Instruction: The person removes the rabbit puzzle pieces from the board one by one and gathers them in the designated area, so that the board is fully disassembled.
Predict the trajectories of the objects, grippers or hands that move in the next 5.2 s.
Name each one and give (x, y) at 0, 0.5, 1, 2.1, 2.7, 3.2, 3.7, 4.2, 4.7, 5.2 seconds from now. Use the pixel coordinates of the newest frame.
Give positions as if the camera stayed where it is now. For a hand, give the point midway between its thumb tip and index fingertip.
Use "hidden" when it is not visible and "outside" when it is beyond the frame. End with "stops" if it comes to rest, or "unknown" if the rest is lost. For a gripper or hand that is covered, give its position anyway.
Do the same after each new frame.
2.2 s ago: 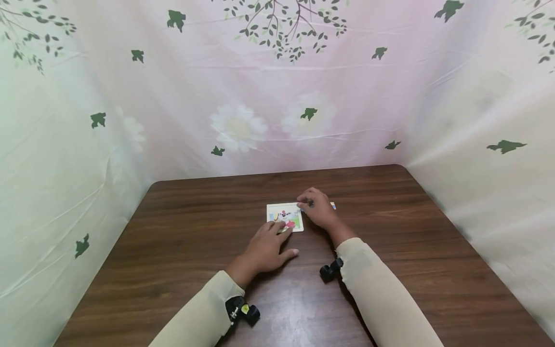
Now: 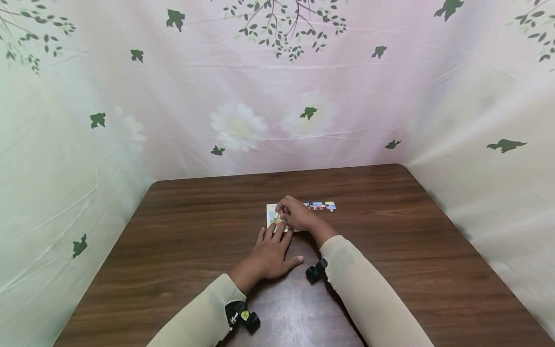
pale green and yellow puzzle piece: (275, 217) (275, 216) (277, 215) (292, 210) (303, 209) (306, 212) (306, 214) stops
right hand: (282, 215) (282, 215) (281, 215) (298, 207) (311, 210) (315, 212) (315, 214) (315, 215) stops

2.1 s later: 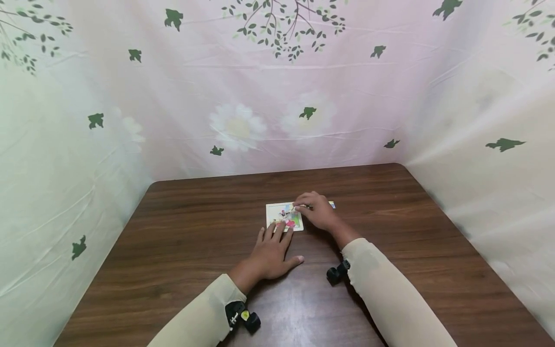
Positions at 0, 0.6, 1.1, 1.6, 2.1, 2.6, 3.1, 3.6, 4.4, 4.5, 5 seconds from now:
pale green and yellow puzzle piece: (291, 210) (303, 209) (305, 212) (306, 214) (306, 216) (306, 217) (306, 217) (305, 216) hidden hidden hidden
right hand: (298, 207) (310, 210) (314, 212) (315, 214) (315, 215) (313, 217) (314, 218) (314, 217) (301, 214) (299, 214) (292, 216)

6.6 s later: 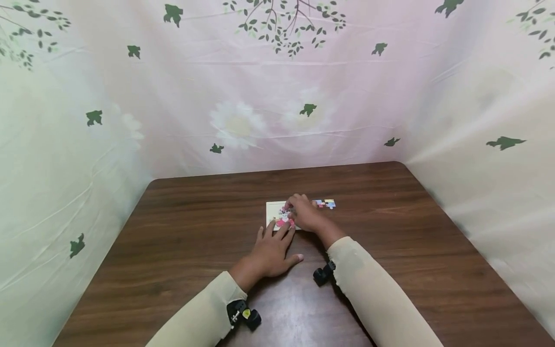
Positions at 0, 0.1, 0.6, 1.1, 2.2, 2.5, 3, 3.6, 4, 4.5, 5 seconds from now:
white and magenta puzzle piece: (284, 213) (284, 213) (285, 211) (285, 210) (298, 208) (306, 207) (316, 209) stops
right hand: (290, 214) (290, 214) (289, 211) (288, 211) (303, 208) (312, 208) (324, 209) (328, 210) stops

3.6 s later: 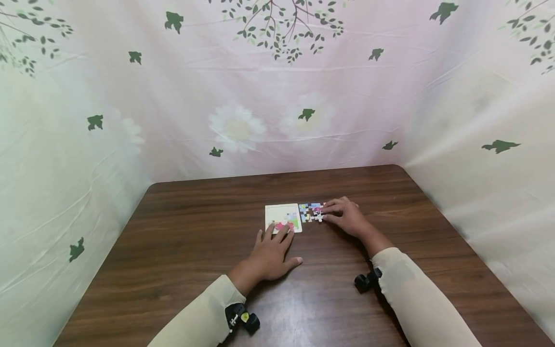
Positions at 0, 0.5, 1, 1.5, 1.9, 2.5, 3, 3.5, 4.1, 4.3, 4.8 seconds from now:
right hand: (327, 216) (326, 217) (327, 218) (327, 218) (320, 215) (304, 216) (299, 217) (297, 222) stops

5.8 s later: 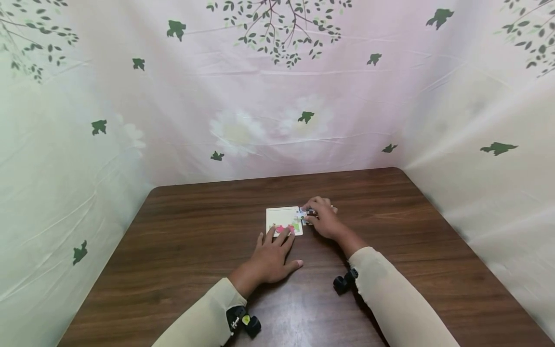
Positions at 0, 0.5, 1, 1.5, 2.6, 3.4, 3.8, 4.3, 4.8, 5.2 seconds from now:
white and light blue puzzle piece: (301, 214) (311, 210) (322, 213) stops
right hand: (307, 215) (321, 211) (331, 215) (336, 217) (335, 222) (333, 218) (329, 215) (317, 215) (301, 218) (295, 219)

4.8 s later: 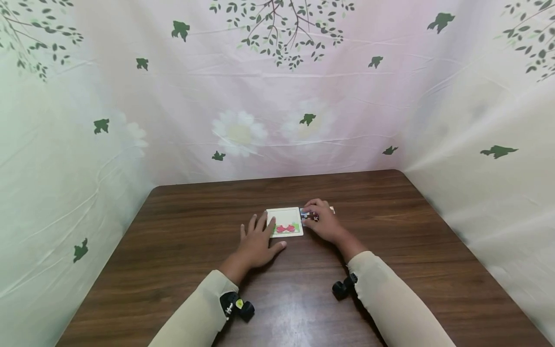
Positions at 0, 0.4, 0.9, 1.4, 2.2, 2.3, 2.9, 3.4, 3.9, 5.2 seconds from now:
green corner puzzle piece: (275, 229) (275, 229) (275, 229) (275, 229) (276, 226) (276, 226) (276, 226) (275, 226) (276, 226) (295, 221)
right hand: (306, 219) (300, 221) (288, 226) (282, 228) (282, 228) (282, 228) (283, 227) (282, 227) (282, 227) (300, 224)

